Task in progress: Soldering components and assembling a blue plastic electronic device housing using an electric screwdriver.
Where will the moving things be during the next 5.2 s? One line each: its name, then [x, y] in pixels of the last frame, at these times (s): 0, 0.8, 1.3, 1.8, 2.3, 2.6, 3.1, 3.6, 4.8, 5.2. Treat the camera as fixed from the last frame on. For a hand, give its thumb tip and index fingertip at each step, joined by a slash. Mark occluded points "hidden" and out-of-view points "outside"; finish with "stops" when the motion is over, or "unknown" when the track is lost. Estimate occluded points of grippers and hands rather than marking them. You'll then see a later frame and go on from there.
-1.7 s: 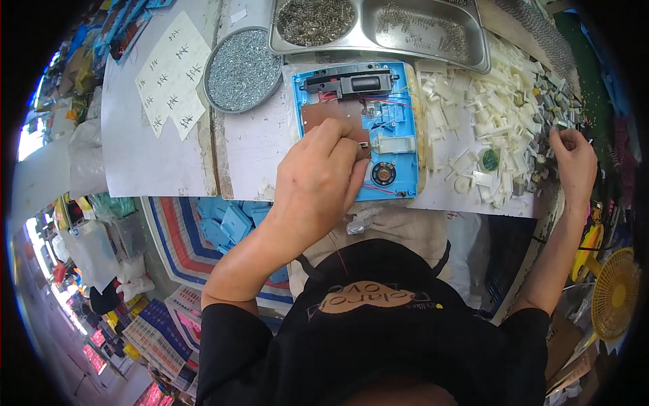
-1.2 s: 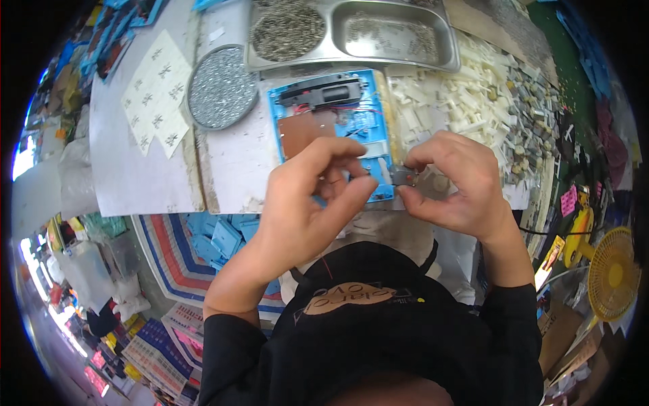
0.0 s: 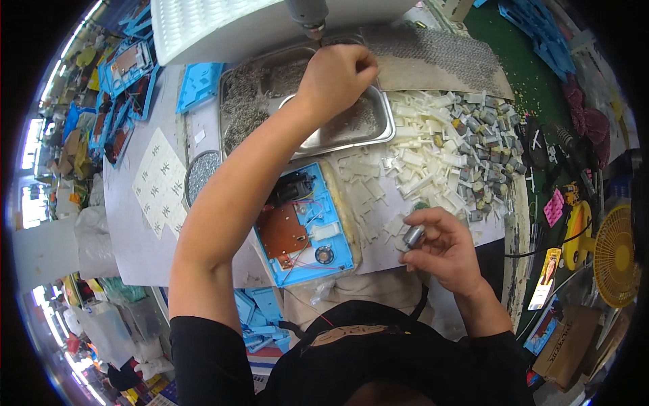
small silver motor: [414, 236] [437, 243] [433, 213] [428, 214] [358, 252] [348, 260] [340, 272] [344, 268] [317, 205] [318, 205]
left hand: [374, 72]/[367, 67] [387, 48]/[385, 44] [339, 236]/[342, 224] [342, 289]/[344, 281] [354, 275]/[340, 262] [350, 276]/[335, 264] [340, 274]/[332, 271] [331, 277]/[322, 270] [316, 251]/[314, 241] [303, 242]/[297, 231]
right hand: [405, 258]/[404, 218] [423, 266]/[425, 224] [439, 225]/[431, 201] [437, 218]/[424, 199] [370, 262]/[358, 230] [364, 271]/[350, 239] [361, 274]/[351, 265] [365, 269]/[353, 264] [336, 209]/[331, 192] [342, 200]/[335, 182]

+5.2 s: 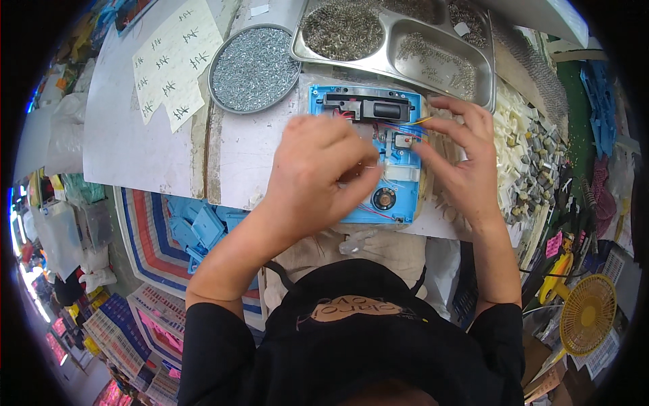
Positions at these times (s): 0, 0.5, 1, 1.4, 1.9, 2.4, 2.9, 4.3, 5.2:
black soldering iron: [602, 216] [602, 216] [602, 216] [602, 216] [602, 216] [602, 216] [539, 254] [480, 194] [493, 206]
thin colored wires: [411, 124] [417, 133] [337, 121] hidden hidden hidden hidden hidden hidden
left hand: [369, 175]/[375, 159] [403, 134]/[404, 128] [325, 124]/[315, 123] [396, 145]/[402, 126] [394, 142]/[399, 133] [377, 141]/[382, 132] [390, 140]/[393, 132] [393, 142]/[397, 134] [393, 141]/[399, 132]
right hand: [421, 146]/[424, 125] [426, 135]/[422, 109] [416, 139]/[420, 131] [419, 148]/[420, 138] [422, 149]/[423, 131] [589, 220]/[589, 221] [533, 250]/[542, 236] [457, 200]/[473, 182] [470, 218]/[490, 199]

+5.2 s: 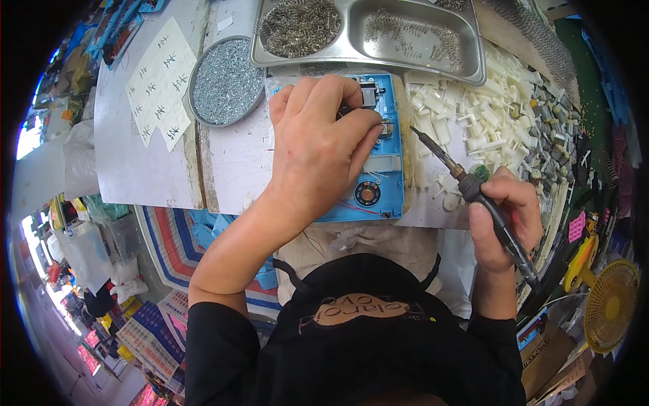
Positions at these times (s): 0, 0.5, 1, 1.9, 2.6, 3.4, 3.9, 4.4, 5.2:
black soldering iron: [477, 195] [462, 197] [455, 196] [459, 197] [472, 197] [462, 137] [383, 76] [387, 117] [431, 167]
left hand: [370, 130]/[373, 120] [374, 142]/[373, 134] [375, 142]/[372, 135] unknown
right hand: [466, 207]/[487, 184] [450, 207]/[469, 184] [443, 205]/[461, 185] [446, 205]/[465, 183] [461, 206]/[481, 183] [437, 167]/[465, 118] [359, 113]/[362, 47] [370, 147]/[363, 105] [417, 184]/[435, 159]

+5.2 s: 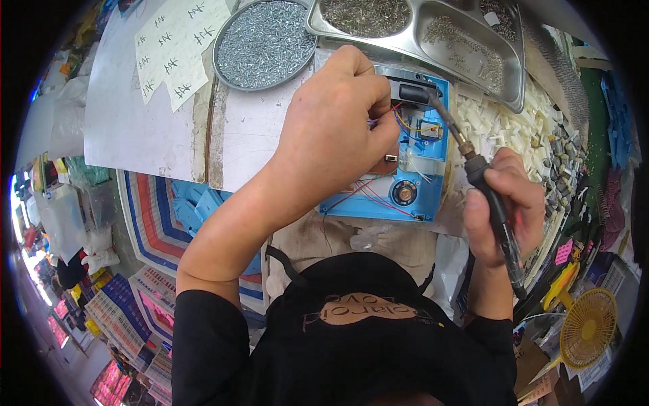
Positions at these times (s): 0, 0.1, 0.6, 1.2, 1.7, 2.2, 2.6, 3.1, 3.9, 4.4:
black soldering iron: [481, 181] [473, 185] [464, 181] [464, 183] [476, 181] [464, 172] [464, 172] [476, 185] [517, 184] [503, 226]
thin colored wires: [401, 118] [400, 118] [400, 117] [399, 116] [400, 116] [395, 112] [394, 111] [395, 110] [375, 103] [375, 103]
left hand: [383, 116]/[372, 111] [383, 116]/[371, 112] [383, 114]/[370, 111] [383, 114]/[370, 112] [383, 114]/[370, 111] [382, 113]/[372, 111] [382, 113]/[374, 109] [382, 111]/[372, 108] [406, 163]/[411, 156] [397, 173]/[406, 166]
right hand: [463, 193]/[491, 175] [457, 194]/[481, 178] [447, 188]/[467, 173] [449, 189]/[462, 178] [462, 190]/[478, 173] [451, 179]/[461, 161] [451, 179]/[464, 161] [462, 192]/[479, 175] [486, 203]/[515, 174] [500, 240]/[514, 216]

